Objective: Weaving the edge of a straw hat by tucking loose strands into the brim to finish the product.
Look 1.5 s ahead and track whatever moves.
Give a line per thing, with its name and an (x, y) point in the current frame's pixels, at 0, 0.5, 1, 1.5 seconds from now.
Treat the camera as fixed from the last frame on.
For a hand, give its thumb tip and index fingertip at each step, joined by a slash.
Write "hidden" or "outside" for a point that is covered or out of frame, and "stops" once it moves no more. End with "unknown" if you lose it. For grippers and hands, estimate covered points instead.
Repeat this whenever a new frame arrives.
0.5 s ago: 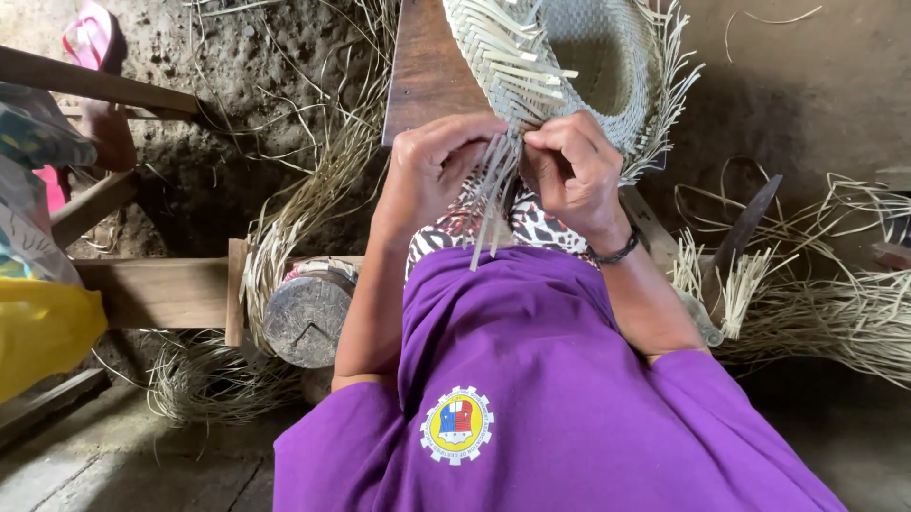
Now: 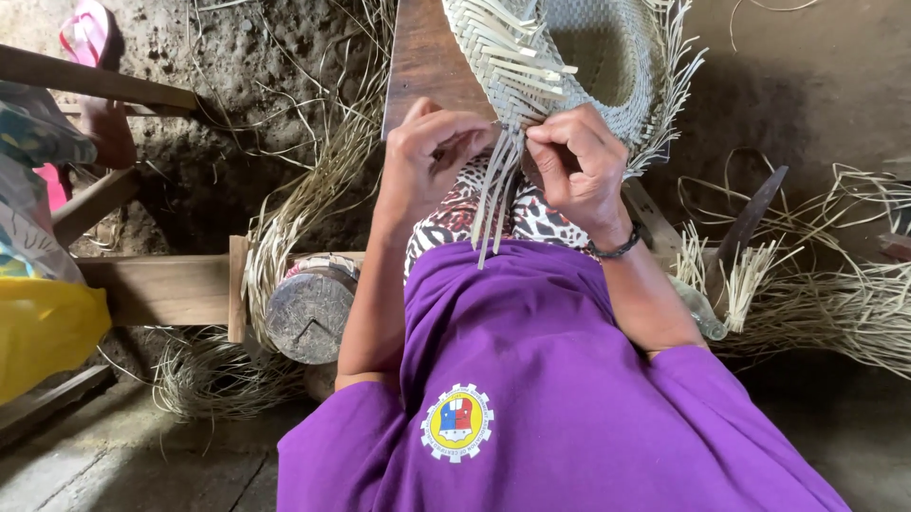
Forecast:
left hand: (478, 137)/(483, 133) (513, 132)/(510, 132) (498, 133)/(503, 134) (517, 131)/(512, 133)

